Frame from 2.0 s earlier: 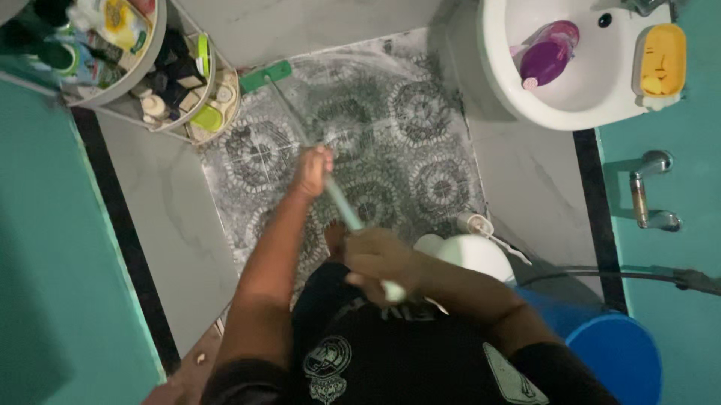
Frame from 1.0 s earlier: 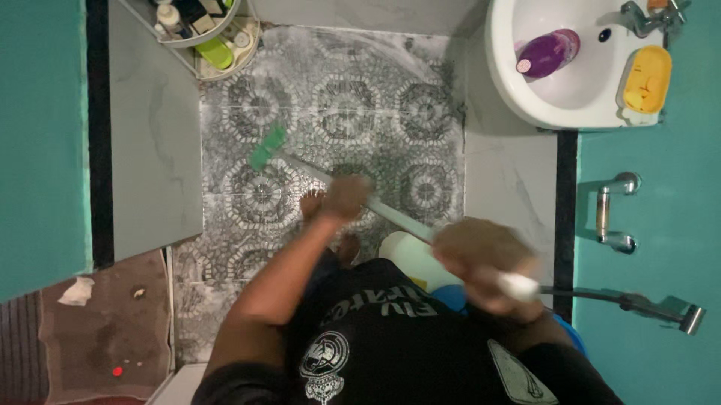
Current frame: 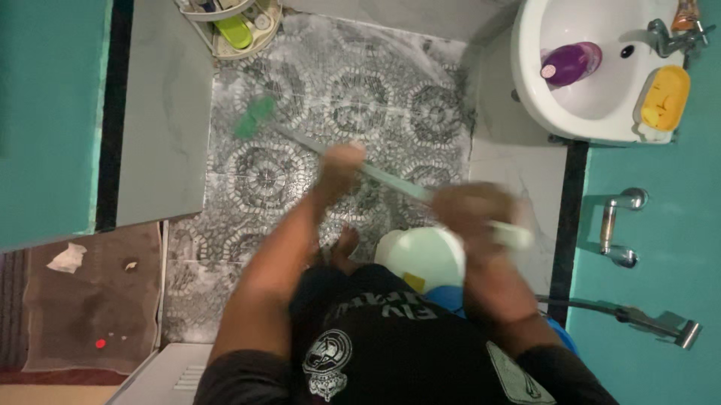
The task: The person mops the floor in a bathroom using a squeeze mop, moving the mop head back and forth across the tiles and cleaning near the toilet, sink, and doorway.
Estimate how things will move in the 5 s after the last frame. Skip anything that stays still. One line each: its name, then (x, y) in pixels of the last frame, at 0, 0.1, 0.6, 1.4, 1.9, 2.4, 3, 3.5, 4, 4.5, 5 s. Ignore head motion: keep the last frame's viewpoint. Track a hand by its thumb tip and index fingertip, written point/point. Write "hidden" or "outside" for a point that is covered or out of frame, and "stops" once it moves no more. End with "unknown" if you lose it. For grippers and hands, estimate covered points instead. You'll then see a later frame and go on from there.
long-handled mop with green head: (376, 174) (410, 203) (375, 189) (352, 214) (304, 239) (282, 254) (286, 242) (254, 284) (225, 294) (257, 264) (314, 239)
left hand: (367, 159)/(358, 163) (393, 195)/(389, 196) (358, 173)/(352, 175) (336, 203)/(334, 211) (298, 224)/(296, 228) (276, 230)/(275, 229) (284, 222)/(280, 222) (253, 262)/(251, 262) (234, 265)/(232, 265) (258, 237)/(263, 239) (307, 217)/(309, 220)
right hand: (449, 204)/(435, 211) (509, 235)/(488, 233) (464, 220)/(458, 216) (468, 188)/(451, 207) (368, 265)/(361, 273) (335, 279)/(340, 274) (367, 245)/(358, 247) (277, 270)/(299, 270) (223, 304)/(256, 298) (276, 308)/(296, 301) (382, 276)/(384, 277)

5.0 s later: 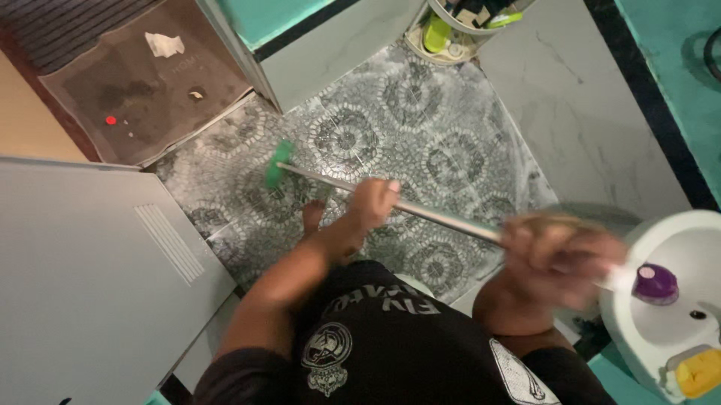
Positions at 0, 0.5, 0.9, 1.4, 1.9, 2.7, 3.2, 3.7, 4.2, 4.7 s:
long-handled mop with green head: (415, 209) (458, 238) (451, 203) (482, 242) (480, 280) (480, 263) (417, 322) (434, 309) (448, 296) (399, 252)
left hand: (384, 192)/(381, 196) (418, 218)/(418, 214) (439, 189)/(429, 192) (441, 219)/(446, 220) (443, 255)/(445, 253) (466, 256)/(466, 258) (405, 304)/(400, 303) (414, 296)/(410, 299) (429, 295)/(428, 294) (398, 253)/(393, 244)
right hand: (572, 268)/(545, 273) (659, 314)/(616, 310) (570, 294)/(541, 301) (579, 326)/(554, 329) (608, 385)/(582, 372) (501, 291)/(492, 291) (461, 373)/(459, 370) (441, 341)/(439, 337) (432, 295)/(428, 290) (379, 279)/(368, 280)

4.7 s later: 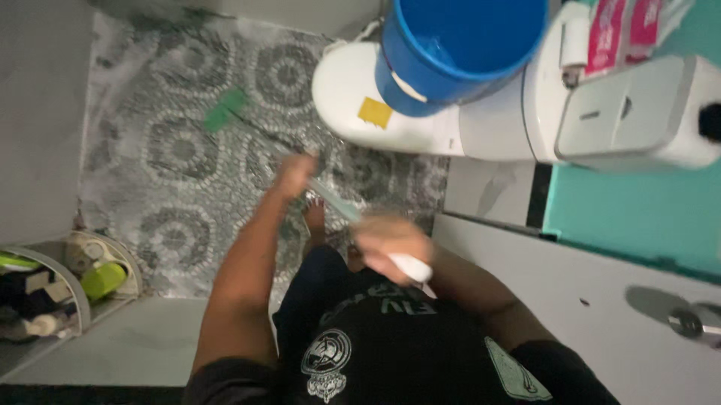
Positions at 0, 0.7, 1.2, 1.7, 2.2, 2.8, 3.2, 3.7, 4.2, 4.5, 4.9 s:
long-handled mop with green head: (323, 192) (377, 257) (464, 340) (451, 399) (482, 363) (510, 355) (503, 360) (522, 352) (513, 386) (476, 338) (437, 351)
left hand: (317, 161)/(314, 169) (367, 216)/(360, 220) (441, 284)/(433, 282) (433, 318)/(421, 318) (454, 300)/(448, 303) (488, 293)/(474, 297) (473, 296)/(467, 298) (494, 291)/(486, 295) (472, 314)/(461, 315) (441, 276)/(434, 277) (397, 288)/(397, 288)
right hand: (375, 262)/(381, 259) (443, 364)/(430, 350) outside outside outside outside outside outside outside outside outside

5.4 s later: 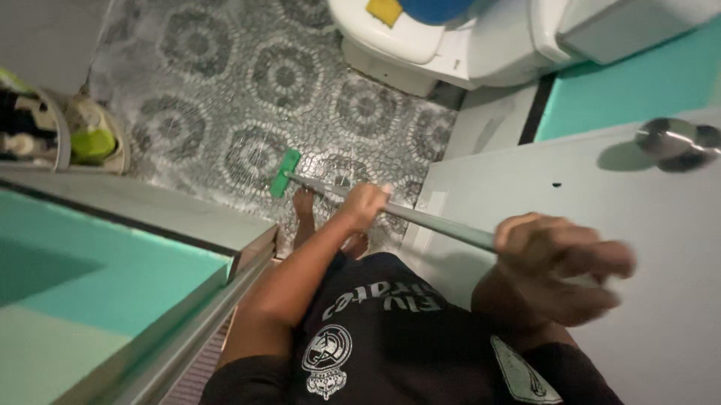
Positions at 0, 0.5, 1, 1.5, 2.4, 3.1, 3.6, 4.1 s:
long-handled mop with green head: (415, 216) (356, 211) (277, 211) (316, 220) (267, 168) (251, 92) (306, 70) (346, 19)
left hand: (382, 193)/(374, 201) (329, 198)/(328, 198) (253, 179)/(267, 194) (301, 191)/(307, 198) (275, 143)/(271, 153) (267, 87)/(266, 90) (323, 76)/(322, 86) (340, 51)/(339, 51)
right hand: (583, 280)/(545, 265) (459, 228)/(468, 247) (326, 248)/(334, 252) (385, 274)/(386, 271) (295, 214)/(304, 216) (256, 131)/(267, 130) (280, 7)/(299, 36) outside/(348, 4)

